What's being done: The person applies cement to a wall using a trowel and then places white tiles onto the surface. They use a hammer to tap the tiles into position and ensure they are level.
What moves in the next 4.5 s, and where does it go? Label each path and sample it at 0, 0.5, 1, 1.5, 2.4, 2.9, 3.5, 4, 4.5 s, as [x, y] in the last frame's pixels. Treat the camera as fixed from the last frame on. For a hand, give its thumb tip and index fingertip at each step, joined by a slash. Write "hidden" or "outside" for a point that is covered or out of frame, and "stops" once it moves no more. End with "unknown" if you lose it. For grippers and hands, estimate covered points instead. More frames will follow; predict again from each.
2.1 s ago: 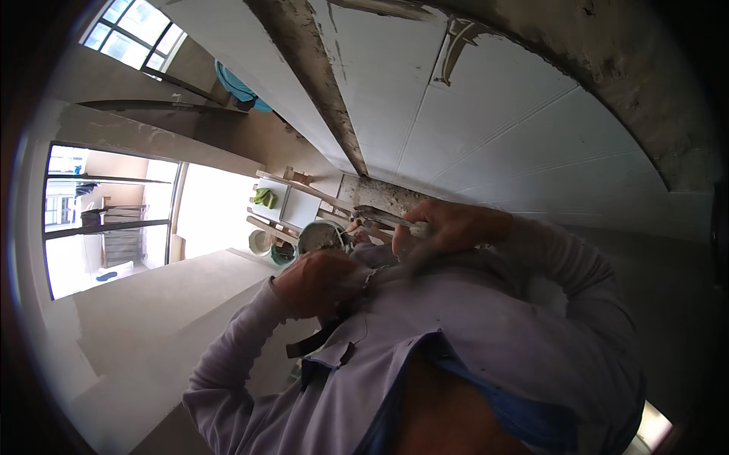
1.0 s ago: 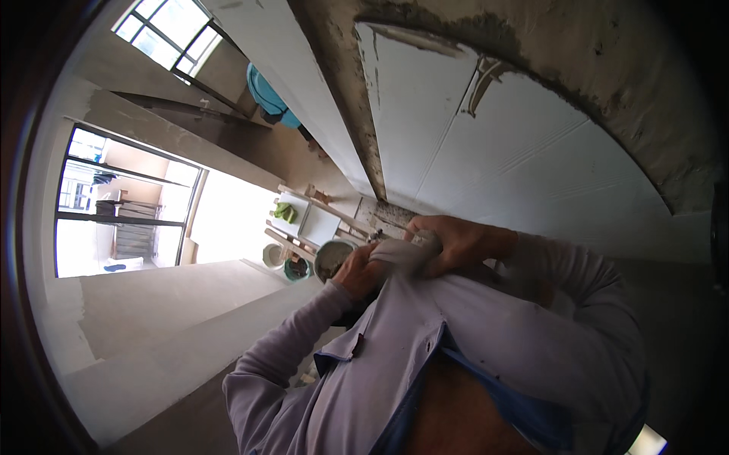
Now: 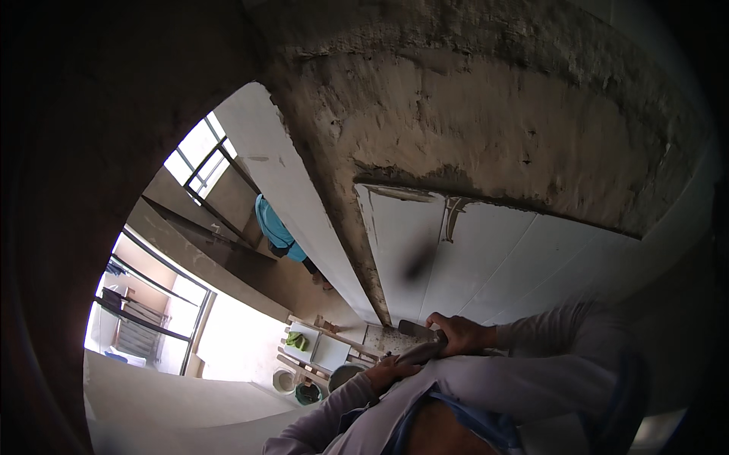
putty knife with green and black handle: [426, 333] [444, 339] [412, 358] [362, 384] [359, 399] [358, 376] [503, 286] [639, 310] [635, 276]
left hand: [417, 368]/[422, 358] [401, 383]/[403, 376] [421, 420]/[408, 419] [435, 403]/[424, 404] [430, 407]/[423, 407] [420, 410]/[412, 409] [365, 369]/[360, 365] [605, 250]/[609, 227] [637, 232]/[637, 216]
right hand: [439, 358]/[430, 328] [438, 356]/[440, 343] [421, 362]/[418, 354] [367, 385]/[367, 386] [362, 396]/[366, 395] [359, 373]/[355, 379] [518, 299]/[496, 287] [640, 323]/[637, 304] [633, 283]/[636, 270]

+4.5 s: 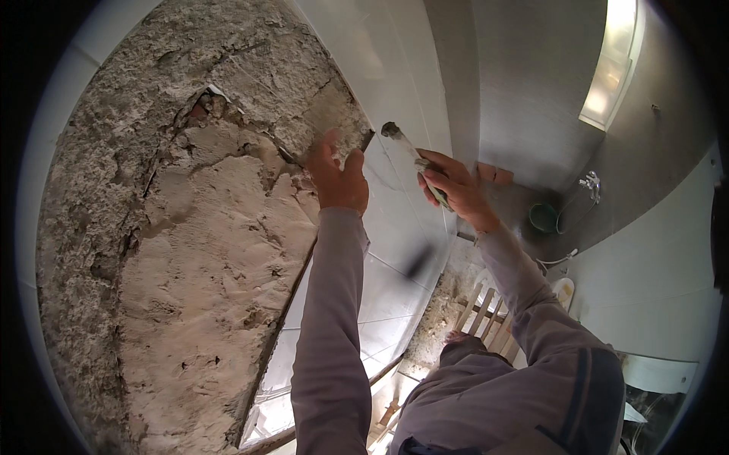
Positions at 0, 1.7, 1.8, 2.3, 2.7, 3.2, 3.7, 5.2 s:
putty knife with green and black handle: [419, 162] [399, 151] [403, 147] [421, 153] [403, 160] [407, 153] [410, 137] [423, 399]
left hand: [356, 150]/[336, 134] [375, 215]/[371, 209] [375, 214]/[370, 209] [372, 211]/[368, 208] [373, 212]/[364, 202] [374, 210]/[368, 202] [374, 210]/[369, 206] [499, 382]/[487, 388]
right hand: [426, 172]/[413, 152] [416, 163]/[399, 152] [419, 157]/[403, 150] [425, 154]/[417, 158] [403, 161]/[410, 173] [409, 153]/[405, 150] [410, 132]/[408, 137] [430, 395]/[430, 395]

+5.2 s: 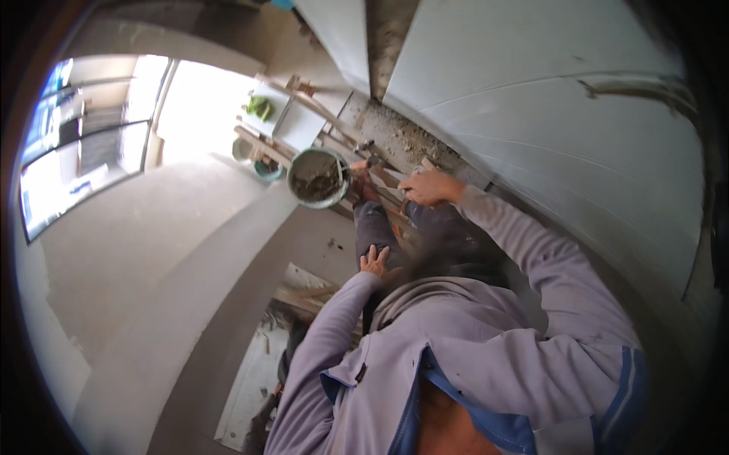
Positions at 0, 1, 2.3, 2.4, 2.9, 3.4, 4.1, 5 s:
putty knife with green and black handle: [401, 183] hidden [615, 268] [622, 288] [642, 351] [651, 325] [664, 286] [667, 309]
left hand: [403, 271]/[387, 247] [409, 246]/[400, 240] [417, 199]/[414, 188] [456, 178]/[456, 168] [698, 317]/[708, 303] [687, 319]/[695, 296] [648, 255]/[647, 245] [652, 254]/[649, 244]
right hand: [413, 197]/[404, 191] [333, 189]/[331, 190] [620, 296]/[613, 259] [626, 317]/[627, 278] [635, 362]/[647, 347] [646, 336]/[655, 319] [650, 289]/[664, 289] [660, 322]/[666, 310]

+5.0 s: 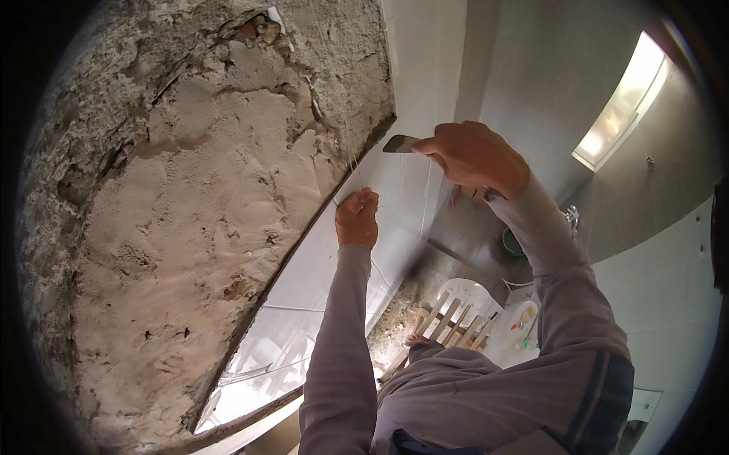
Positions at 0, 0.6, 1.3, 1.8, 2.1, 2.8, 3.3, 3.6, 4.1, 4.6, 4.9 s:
putty knife with green and black handle: [417, 146] [425, 131] [421, 134] [410, 142] [413, 146] [454, 129] [420, 148] [484, 215] [388, 402] [403, 418] [406, 414]
left hand: [377, 195]/[374, 192] [377, 192]/[374, 191] [376, 192]/[374, 192] [376, 194]/[373, 193] [377, 195]/[374, 192] [377, 198]/[372, 195] [388, 217]/[379, 206] [392, 283]/[372, 249] [451, 390]/[437, 394] [443, 380]/[438, 384] [442, 381]/[438, 384]
right hand: [438, 151]/[420, 145] [440, 145]/[421, 137] [438, 145]/[418, 137] [435, 150]/[416, 142] [427, 163]/[411, 148] [441, 151]/[440, 129] [409, 164]/[408, 141] [435, 217]/[439, 210] [387, 390]/[381, 393] [399, 415]/[400, 415] [404, 411]/[406, 412]

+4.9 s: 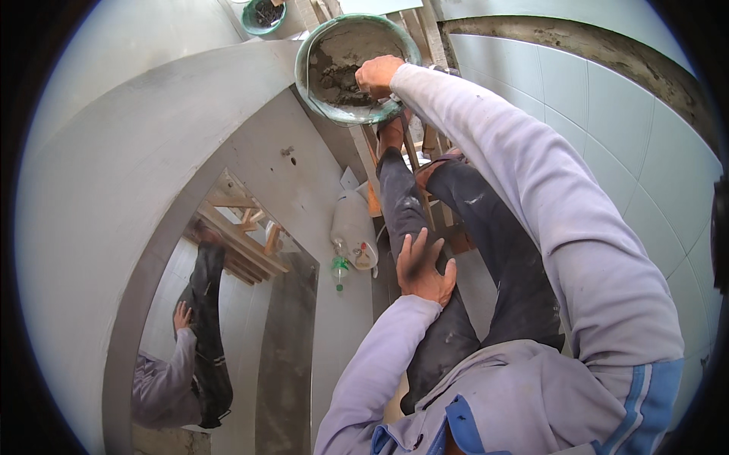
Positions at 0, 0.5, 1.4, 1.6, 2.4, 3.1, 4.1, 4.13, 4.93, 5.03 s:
putty knife with green and black handle: [364, 88] [351, 89] [436, 104] [595, 205] outside [586, 439] [601, 427] [600, 428] [596, 437] [597, 436]
thin white guide string: hidden hidden hidden hidden hidden [625, 440] [624, 402] [623, 402] [614, 406] [615, 407]
left hand: [451, 264]/[442, 242] [456, 264]/[446, 243] [432, 249]/[424, 226] [429, 232]/[425, 203] outside/[624, 451] [616, 442]/[623, 434] [614, 403]/[615, 397] [614, 403]/[615, 396] [605, 406]/[607, 400] [605, 406]/[607, 401]
right hand: [380, 91]/[368, 88] [370, 90]/[360, 89] [459, 110]/[428, 96] [609, 226]/[587, 180] outside [580, 443]/[588, 435] [591, 426]/[601, 429] [589, 428]/[600, 431] [584, 440]/[596, 437] [586, 438]/[597, 437]

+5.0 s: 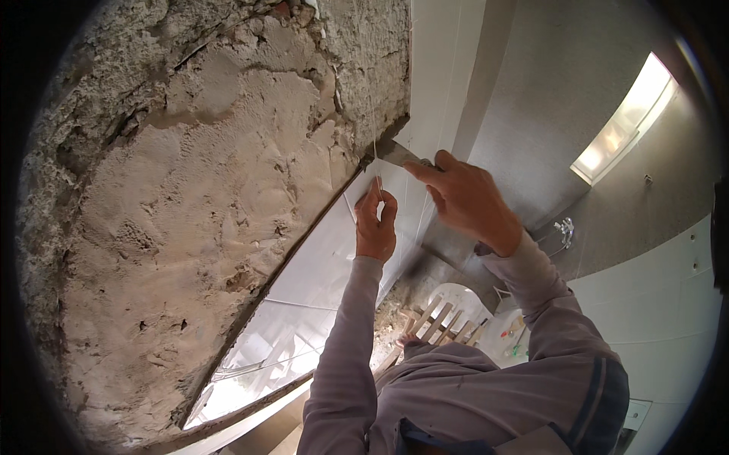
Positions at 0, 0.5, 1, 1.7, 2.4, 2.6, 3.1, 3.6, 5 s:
putty knife with green and black handle: [415, 163] [423, 141] [428, 150] [420, 149] [446, 133] [437, 140] [428, 147] [415, 161] [399, 179]
thin white guide string: [376, 155] [375, 161] [367, 161] [367, 160] [369, 159] [372, 155] [374, 157] [371, 157] [366, 167]
left hand: [392, 202]/[389, 193] [390, 204]/[379, 180] [386, 203]/[386, 205] [388, 203]/[388, 205] [384, 200]/[385, 201] [388, 198]/[389, 200] [389, 198]/[389, 204] [387, 199]/[387, 201] [382, 211]/[383, 207]
right hand: [438, 190]/[415, 168] [449, 168]/[425, 142] [446, 171]/[426, 148] [422, 157]/[425, 151] [450, 135]/[455, 137] [441, 141]/[443, 144] [434, 150]/[437, 150] [422, 165]/[424, 161] [406, 202]/[396, 175]

